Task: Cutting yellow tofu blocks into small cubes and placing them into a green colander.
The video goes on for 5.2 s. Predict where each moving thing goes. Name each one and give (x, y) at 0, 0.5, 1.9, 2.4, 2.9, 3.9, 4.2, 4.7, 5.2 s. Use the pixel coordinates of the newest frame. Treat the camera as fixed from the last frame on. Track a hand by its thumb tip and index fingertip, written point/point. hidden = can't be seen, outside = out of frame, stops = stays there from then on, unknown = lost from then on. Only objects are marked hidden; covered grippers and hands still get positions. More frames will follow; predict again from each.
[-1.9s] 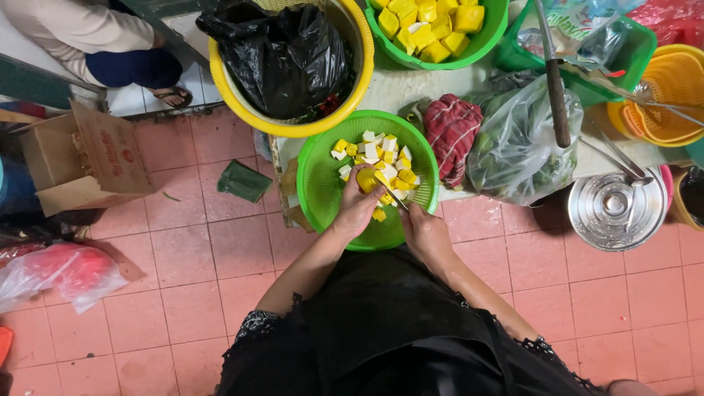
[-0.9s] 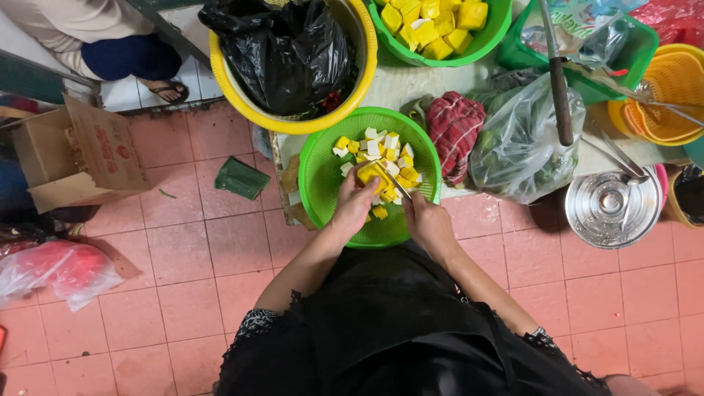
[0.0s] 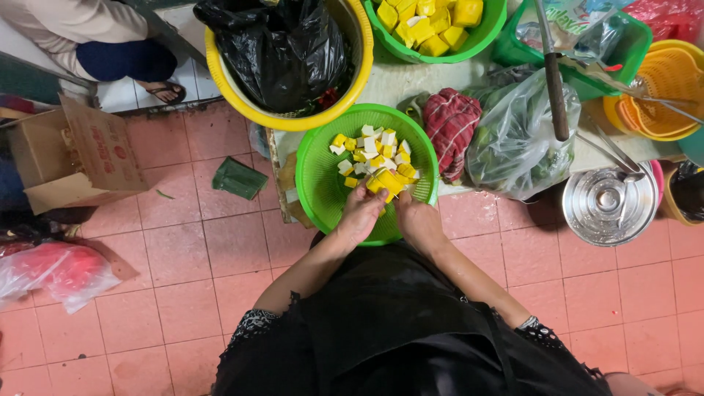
kitchen knife with red handle: (398, 196) (393, 189) (397, 196) (391, 197) (385, 192) (384, 188) (389, 176) (396, 176) (400, 177)
yellow tofu block: (384, 184) (384, 182) (379, 188) (370, 179) (370, 181) (368, 184) (364, 170) hidden hidden
yellow tofu block: (468, 12) (468, 12) (468, 12) (468, 12) (468, 12) (468, 12) (468, 12) (468, 12) (454, 22)
left hand: (387, 190)/(387, 169) (380, 186)/(384, 162) (382, 192)/(385, 178) (371, 183)/(366, 162) (372, 190)/(372, 177) (356, 176)/(364, 168) (360, 179)/(358, 175) (423, 54)/(417, 32) (449, 27)/(457, 7)
right hand: (395, 203)/(404, 201) (397, 201)/(403, 195) (404, 201)/(408, 200) (395, 207)/(402, 197) (386, 200)/(396, 199) (397, 198)/(399, 194) (395, 189)/(404, 187) (406, 189)/(410, 185) (407, 185)/(411, 182)

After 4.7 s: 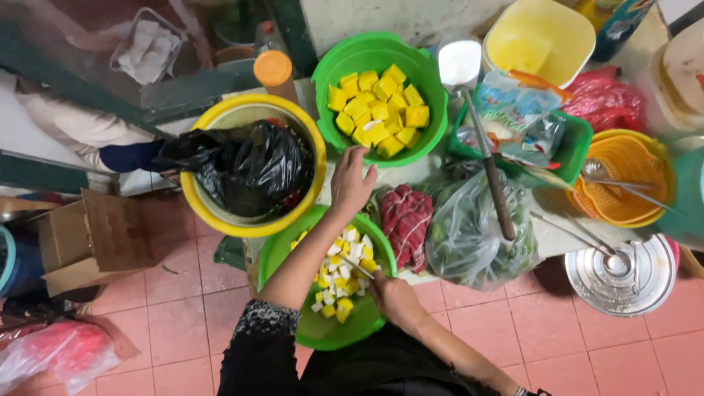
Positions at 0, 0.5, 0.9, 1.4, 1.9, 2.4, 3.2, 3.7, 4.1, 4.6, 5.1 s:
kitchen knife with red handle: (363, 271) (366, 272) (362, 268) (378, 259) (355, 287) (358, 287) (367, 288) (376, 282) (376, 277) (366, 275) (373, 287)
yellow tofu block: (417, 116) (414, 123) (410, 124) (327, 239) (323, 270) (334, 273) (344, 266) (358, 274) (358, 276) (350, 266) (346, 267)
left hand: (374, 166)/(365, 150) (411, 127)/(416, 110) (411, 137)/(409, 115) (339, 242)/(332, 223) (339, 285)/(329, 253) (347, 282)/(341, 255) (348, 275)/(344, 252) (354, 279)/(356, 257) (352, 280)/(354, 255) (339, 265)/(347, 252) (350, 274)/(344, 253)
right hand: (372, 285)/(377, 279) (373, 281)/(378, 276) (372, 280)/(376, 275) (379, 275)/(383, 271) (357, 301)/(366, 299) (356, 296)/(363, 295) (369, 299)/(376, 293) (372, 290)/(382, 289) (371, 293)/(385, 287) (368, 292)/(372, 282) (372, 298)/(380, 292)

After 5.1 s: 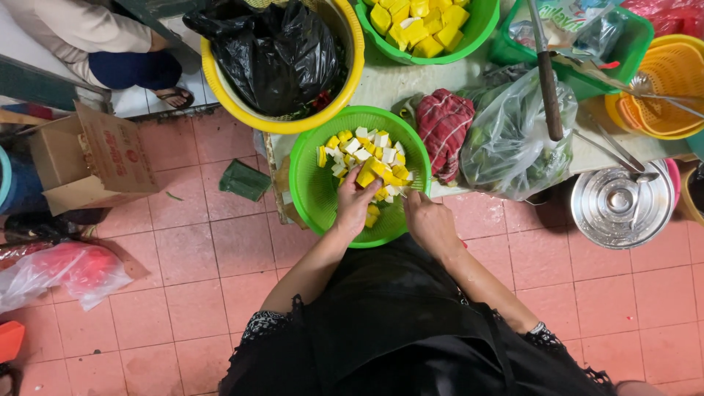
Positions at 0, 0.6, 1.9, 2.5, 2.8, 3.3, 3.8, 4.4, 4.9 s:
kitchen knife with red handle: (405, 190) (399, 190) (382, 187) (387, 178) (393, 169) (396, 179) stops
yellow tofu block: (376, 173) (380, 180) (369, 179) (375, 186) (364, 184) hidden hidden hidden hidden
left hand: (379, 180)/(373, 161) (383, 185)/(380, 165) (374, 188)/(373, 168) (372, 189)/(377, 180) (373, 187)/(371, 172) (419, 49)/(418, 23) (443, 29)/outside (433, 31)/(449, 12) (430, 24)/(438, 12)
right hand: (404, 201)/(411, 197) (402, 195)/(409, 195) (393, 199)/(402, 200) (379, 196)/(390, 188) (387, 186)/(391, 180) (398, 197)/(395, 194) (396, 189)/(388, 186) stops

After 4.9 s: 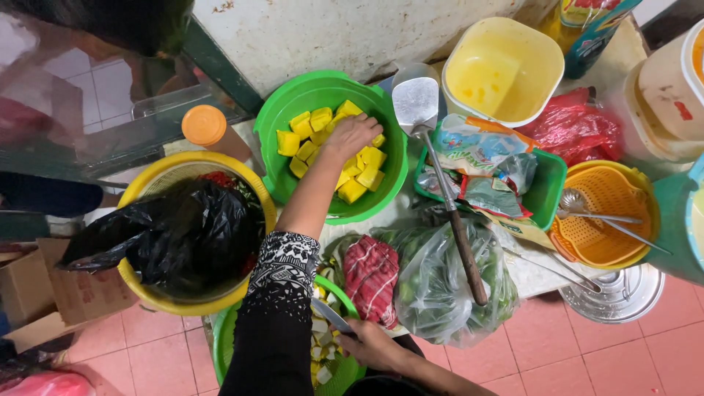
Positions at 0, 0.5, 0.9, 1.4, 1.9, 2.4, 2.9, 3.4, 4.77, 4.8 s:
kitchen knife with red handle: (336, 319) (345, 312) (363, 327) (330, 374) (342, 365) (337, 347) (336, 347) (332, 341) (336, 349) (336, 347)
yellow tofu block: (376, 140) (360, 170) (283, 354) outside outside (279, 393) (286, 384) (289, 393) (282, 395) (282, 394)
left hand: (370, 142)/(376, 132) (363, 167)/(356, 148) (316, 316)/(316, 290) (309, 380)/(305, 336) (323, 384)/(323, 344) (311, 344)/(310, 322) (323, 347)/(323, 325) (318, 351)/(320, 317) (316, 351)/(319, 330) (315, 351)/(319, 329)
right hand: (340, 341)/(333, 331) (346, 334)/(347, 329) (361, 342)/(364, 333) (333, 391)/(336, 375) (341, 370)/(348, 358) (340, 368)/(351, 364) (339, 363)/(348, 357) (338, 358)/(351, 357) (344, 357)/(349, 355) (345, 356)/(349, 353)

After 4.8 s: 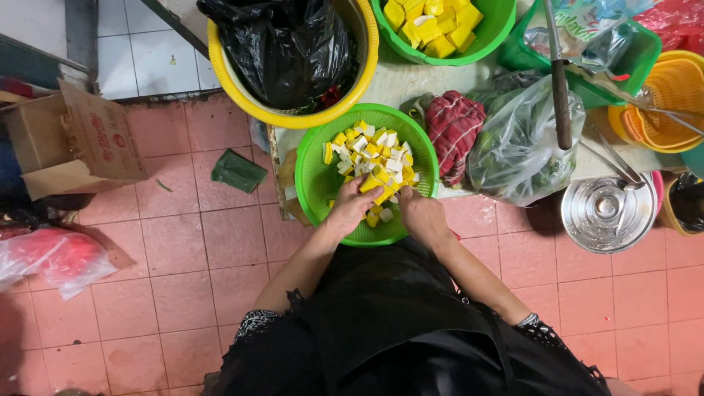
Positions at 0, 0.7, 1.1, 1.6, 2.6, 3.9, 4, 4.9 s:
kitchen knife with red handle: (397, 191) (384, 193) (374, 180) (369, 187) (379, 174) (388, 164) (393, 159) (392, 173)
yellow tofu block: (378, 185) (363, 177) (358, 182) hidden hidden hidden hidden hidden
yellow tofu block: hidden hidden hidden hidden hidden (364, 151) (366, 150) (383, 157)
left hand: (380, 188)/(382, 174) (366, 186)/(366, 167) (359, 187)/(355, 168) (385, 95)/(378, 65) outside (374, 149)/(367, 135) (361, 146)/(360, 135) (378, 163)/(378, 146)
right hand: (405, 199)/(409, 198) (389, 203)/(399, 203) (387, 198)/(397, 198) (371, 201)/(366, 206) (379, 182)/(371, 185) (390, 178)/(395, 179) (396, 177)/(401, 180) (394, 180)/(404, 179)

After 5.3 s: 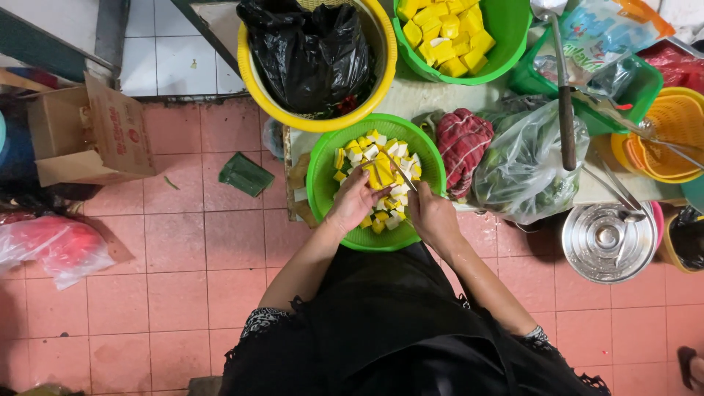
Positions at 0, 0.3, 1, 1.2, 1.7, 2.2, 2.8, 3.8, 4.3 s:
kitchen knife with red handle: (406, 179) (403, 196) (399, 186) (394, 196) (394, 186) (471, 85) (469, 67) (435, 150) (405, 200)
yellow tofu block: (381, 172) (374, 177) (375, 183) (374, 179) (366, 181) hidden hidden hidden hidden
yellow tofu block: (443, 52) (443, 52) (443, 52) (443, 52) (443, 52) (443, 52) hidden (390, 130) (377, 179)
left hand: (365, 172)/(375, 161) (372, 180)/(374, 167) (377, 185)/(375, 173) (378, 183)/(378, 167) (378, 189)/(372, 160) (436, 64)/(436, 39) (451, 48)/(446, 37) (405, 138)/(393, 118) (400, 197)/(386, 164)
right hand: (409, 195)/(418, 195) (404, 200)/(409, 195) (404, 200)/(413, 202) (399, 205)/(409, 205) (397, 200)/(398, 209) (457, 98)/(454, 94) (460, 78)/(455, 73) (436, 167)/(439, 148) (406, 217)/(407, 194)

